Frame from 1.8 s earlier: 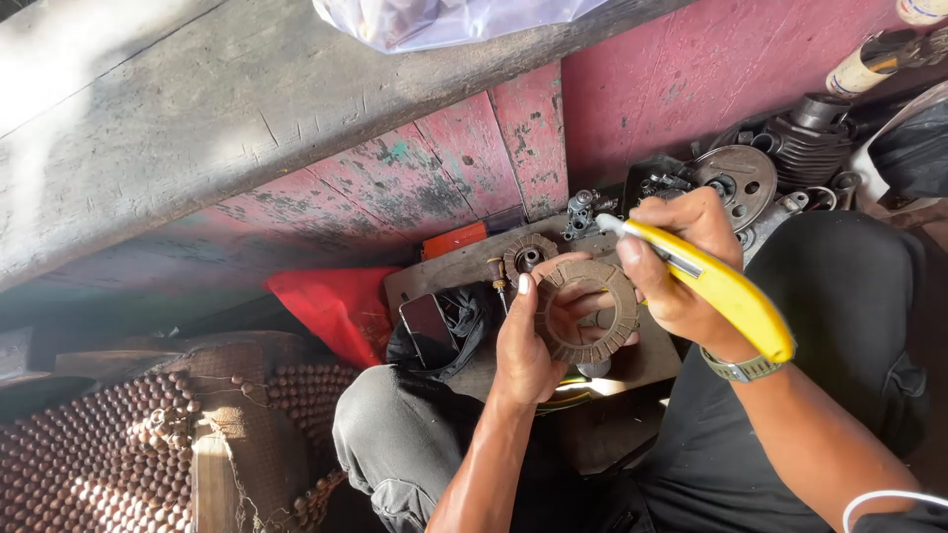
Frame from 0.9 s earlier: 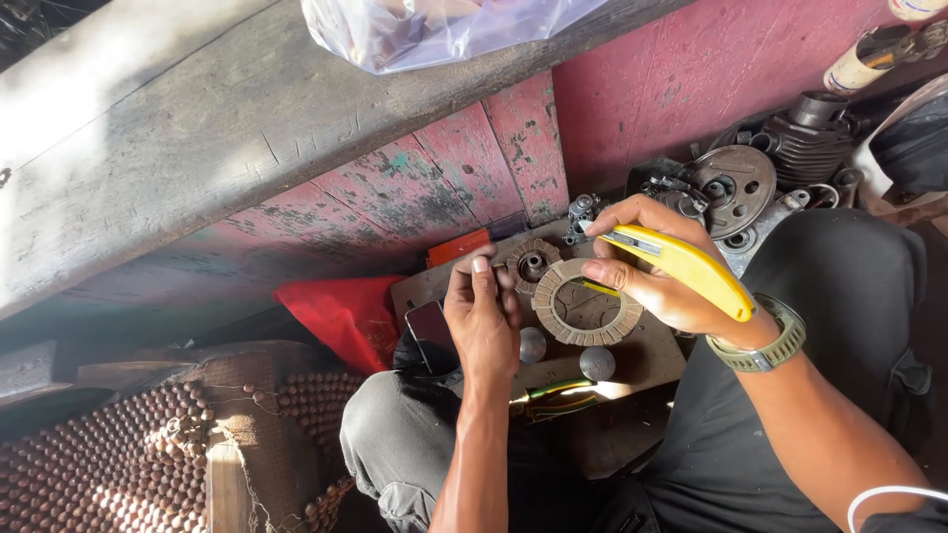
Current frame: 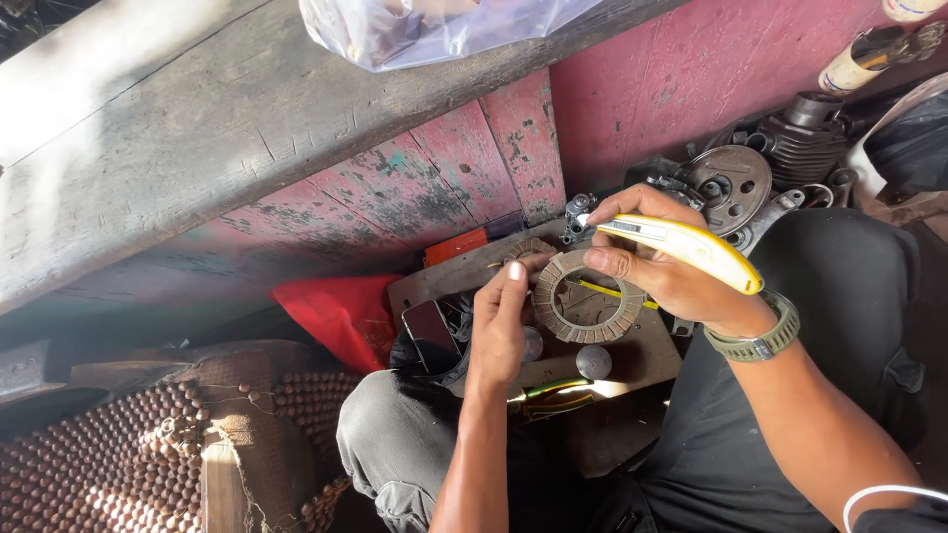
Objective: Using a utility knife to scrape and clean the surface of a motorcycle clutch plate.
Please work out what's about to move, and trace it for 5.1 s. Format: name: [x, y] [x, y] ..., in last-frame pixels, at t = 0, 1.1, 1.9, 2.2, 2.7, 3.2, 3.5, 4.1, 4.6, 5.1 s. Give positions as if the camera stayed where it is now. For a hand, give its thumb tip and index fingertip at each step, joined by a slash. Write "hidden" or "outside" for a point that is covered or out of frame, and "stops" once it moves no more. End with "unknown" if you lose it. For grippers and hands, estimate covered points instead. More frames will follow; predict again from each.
yellow utility knife: [681, 244] [692, 248] [678, 286] [658, 305] [625, 341] [619, 340] [616, 344] [613, 346] [611, 345] [617, 352]
brown ring-shaped clutch plate: [587, 296] [577, 296] [562, 295] [558, 300] [561, 301] [561, 300] [561, 301] [559, 304] [561, 306] [563, 311]
left hand: [518, 267]/[552, 255] [512, 267]/[595, 253] [489, 273]/[562, 262] [492, 269]/[562, 254] [490, 274]/[562, 263] [493, 275]/[561, 258] [493, 276]/[556, 257] [492, 273]/[557, 253] [496, 279]/[560, 264] [501, 278]/[569, 264]
right hand: [597, 251]/[596, 213] [624, 208]/[617, 192] [605, 255]/[608, 242] [582, 281]/[601, 259] [558, 302]/[560, 289] [554, 300]/[557, 290] [551, 300]/[554, 293] [546, 303]/[553, 299] [545, 302]/[560, 302] [544, 308]/[561, 308]

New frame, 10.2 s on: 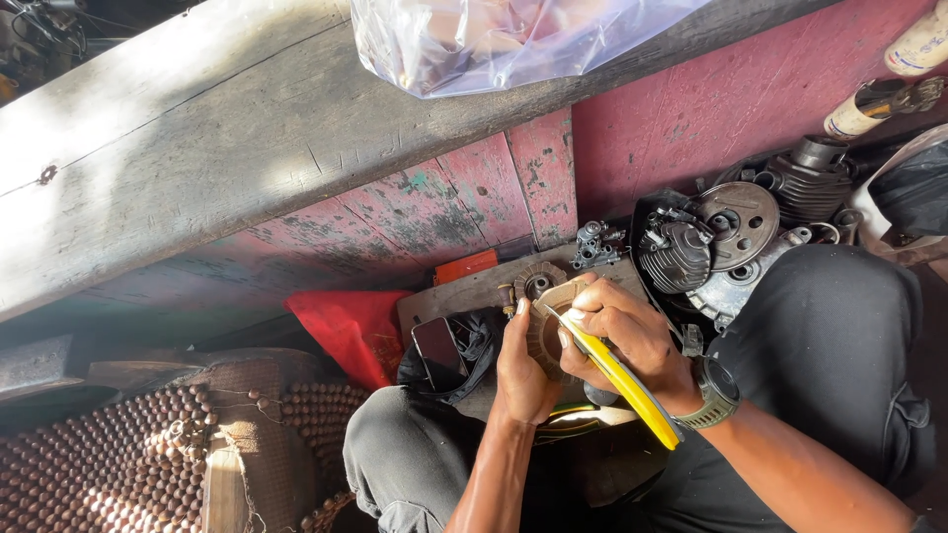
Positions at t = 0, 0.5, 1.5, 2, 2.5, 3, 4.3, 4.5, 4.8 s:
yellow utility knife: [621, 379] [617, 371] [624, 385] [618, 386] [617, 388] [621, 384] [625, 389] [627, 391] [630, 399]
left hand: [518, 303]/[574, 291] [522, 304]/[577, 296] [520, 291]/[579, 291] [512, 297]/[569, 297] [521, 303]/[576, 301] [520, 310]/[570, 315] [521, 314]/[572, 306] stops

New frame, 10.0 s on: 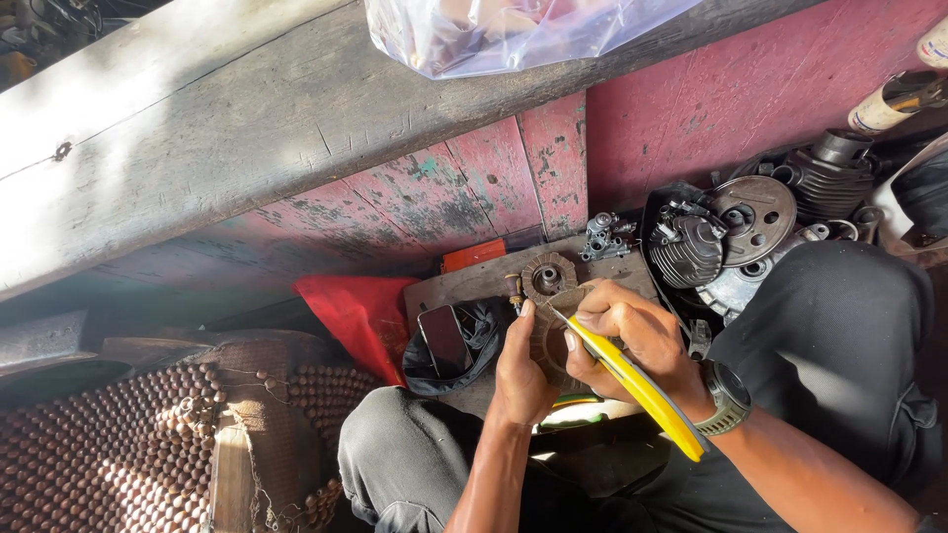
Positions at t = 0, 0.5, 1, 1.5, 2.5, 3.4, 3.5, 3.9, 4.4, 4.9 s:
yellow utility knife: [637, 383] [644, 387] [646, 387] [642, 378] [645, 383] [655, 347] [652, 341] [658, 336] [666, 342] [700, 355]
brown ring-shaped clutch plate: [576, 339] [577, 338] [580, 339] [582, 339] [580, 336] [592, 320] [594, 318] [599, 326] [600, 324] [613, 310]
left hand: [527, 305]/[581, 301] [521, 300]/[583, 316] [528, 297]/[587, 323] [531, 304]/[582, 322] [527, 299]/[583, 309] [550, 280]/[610, 286] [554, 283]/[608, 294] [556, 298]/[598, 295] [556, 290]/[605, 291] [582, 256]/[633, 311]
right hand: [565, 331]/[583, 334] [569, 334]/[588, 341] [570, 333]/[592, 342] [567, 332]/[589, 339] [570, 331]/[597, 343] [582, 299]/[609, 313] [588, 287]/[609, 307] [589, 288]/[611, 306] [594, 293]/[614, 302] [614, 301]/[644, 313]

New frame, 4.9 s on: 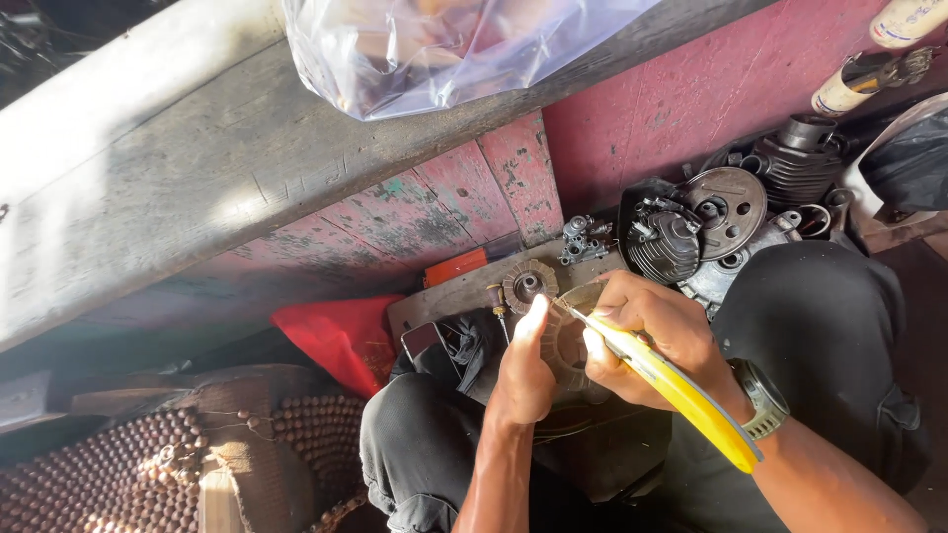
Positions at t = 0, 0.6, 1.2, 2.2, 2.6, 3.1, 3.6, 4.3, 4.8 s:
yellow utility knife: [674, 385] [703, 400] [669, 394] [665, 403] [669, 398] [670, 388] [699, 365] [669, 312] [663, 310]
brown ring-shaped clutch plate: [588, 338] [600, 357] [584, 359] [585, 364] [587, 357] [589, 360] [580, 356] [601, 345] [605, 343]
left hand: [552, 285]/[610, 335] [546, 326]/[597, 323] [531, 327]/[578, 319] [535, 314]/[594, 361] [534, 327]/[585, 324] [537, 328]/[587, 326] [505, 310]/[597, 310] [572, 329]/[591, 291] [554, 308]/[589, 297]
right hand: [585, 331]/[615, 343] [605, 356]/[639, 362] [589, 359]/[609, 341] [577, 360]/[611, 367] [582, 355]/[612, 359] [578, 352]/[601, 351] [602, 335]/[618, 316] [608, 272]/[633, 254] [602, 274]/[625, 256]

